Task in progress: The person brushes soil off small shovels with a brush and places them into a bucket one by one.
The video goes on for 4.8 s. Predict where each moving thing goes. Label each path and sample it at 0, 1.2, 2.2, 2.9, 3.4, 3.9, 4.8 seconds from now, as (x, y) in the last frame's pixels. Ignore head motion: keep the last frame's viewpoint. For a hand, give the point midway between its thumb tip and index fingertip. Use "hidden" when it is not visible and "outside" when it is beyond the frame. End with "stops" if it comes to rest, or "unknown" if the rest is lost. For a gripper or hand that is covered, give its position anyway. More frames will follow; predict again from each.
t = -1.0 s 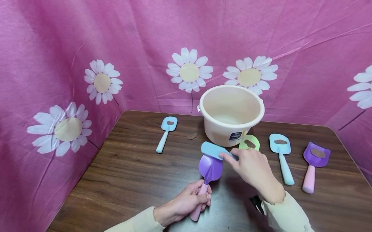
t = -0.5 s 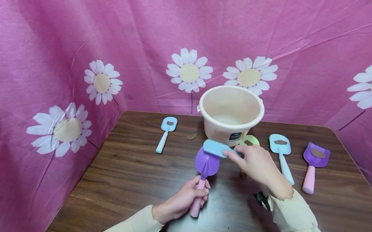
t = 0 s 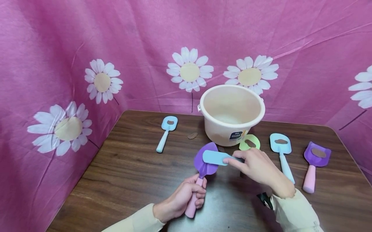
purple pointed shovel with pink handle: (202, 175) (204, 179) (205, 180) (205, 182) (205, 176) (192, 155) (191, 118)
light blue brush: (223, 159) (218, 159) (215, 164) (231, 149) (234, 155) (232, 158) (230, 159)
left hand: (210, 192) (209, 200) (214, 198) (214, 202) (215, 192) (201, 170) (189, 127)
right hand: (239, 165) (234, 165) (229, 169) (245, 157) (245, 162) (246, 164) (243, 165)

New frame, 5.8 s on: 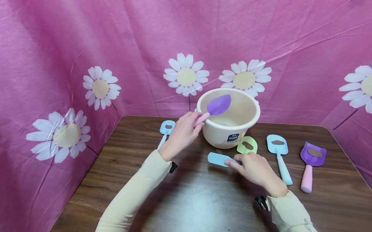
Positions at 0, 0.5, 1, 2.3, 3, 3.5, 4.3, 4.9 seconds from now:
purple pointed shovel with pink handle: (209, 114) (210, 113) (213, 119) (227, 122) stops
left hand: (207, 120) (208, 114) (209, 111) (162, 135) (165, 148) (166, 148) (165, 144) (172, 149)

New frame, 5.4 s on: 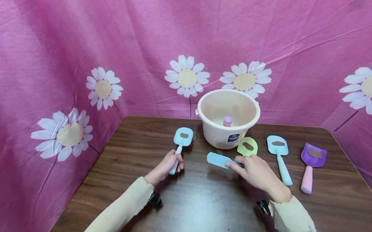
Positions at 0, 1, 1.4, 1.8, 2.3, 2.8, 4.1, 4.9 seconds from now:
light blue brush: (225, 162) (209, 160) (209, 161) (207, 163) (209, 160) (210, 157) (212, 153) (212, 152)
small light blue shovel with pale handle: (180, 148) (195, 168) (197, 170) (197, 171) (198, 172) (198, 172) stops
left hand: (184, 160) (202, 183) (205, 186) (204, 187) (204, 190) (204, 192) stops
right hand: (238, 169) (223, 168) (221, 168) (219, 170) (221, 168) (223, 166) (224, 163) (224, 162)

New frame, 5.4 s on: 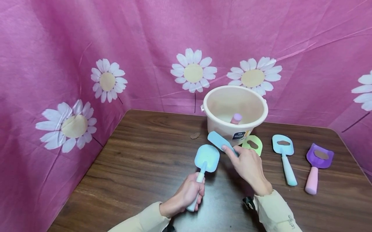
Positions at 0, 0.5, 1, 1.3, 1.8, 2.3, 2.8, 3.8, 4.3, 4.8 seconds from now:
light blue brush: (223, 144) (213, 161) (220, 150) (217, 156) (213, 164) (219, 151) (214, 160) (221, 150) (212, 165) (215, 157)
right hand: (235, 156) (226, 170) (233, 160) (230, 164) (228, 171) (231, 160) (229, 168) (234, 160) (226, 171) (228, 165)

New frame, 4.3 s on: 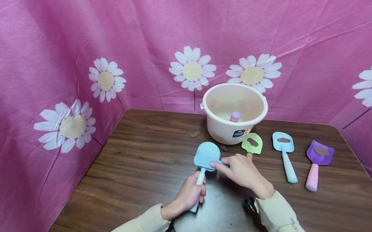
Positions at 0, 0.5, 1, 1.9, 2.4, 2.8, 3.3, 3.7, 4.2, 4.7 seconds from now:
light blue brush: (212, 164) (215, 156) (218, 151) (217, 153) (228, 141) (231, 141) (231, 141) (226, 145) (210, 160) (208, 164)
small light blue shovel with pale handle: (202, 173) (202, 173) (200, 171) (202, 173) (201, 171) (201, 168) (199, 165) (200, 167) (202, 170) (203, 172)
left hand: (208, 190) (208, 192) (206, 190) (207, 193) (206, 190) (208, 183) (204, 177) (209, 176) (212, 177) (214, 181)
right hand: (226, 170) (228, 164) (230, 161) (231, 160) (239, 154) (244, 153) (245, 154) (240, 156) (224, 169) (220, 172)

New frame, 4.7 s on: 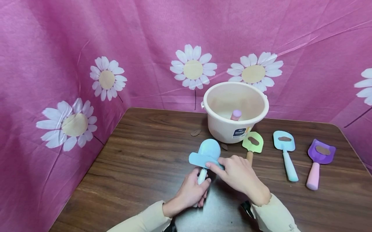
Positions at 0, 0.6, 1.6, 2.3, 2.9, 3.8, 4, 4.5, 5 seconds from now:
light blue brush: (208, 162) (211, 157) (210, 164) (222, 148) (216, 163) (223, 153) (224, 149) (214, 155) (210, 162)
left hand: (214, 180) (212, 184) (214, 188) (212, 193) (210, 187) (209, 192) (209, 193) (211, 187) (210, 187)
right hand: (221, 171) (225, 165) (225, 170) (235, 158) (232, 170) (238, 161) (238, 158) (229, 163) (225, 169)

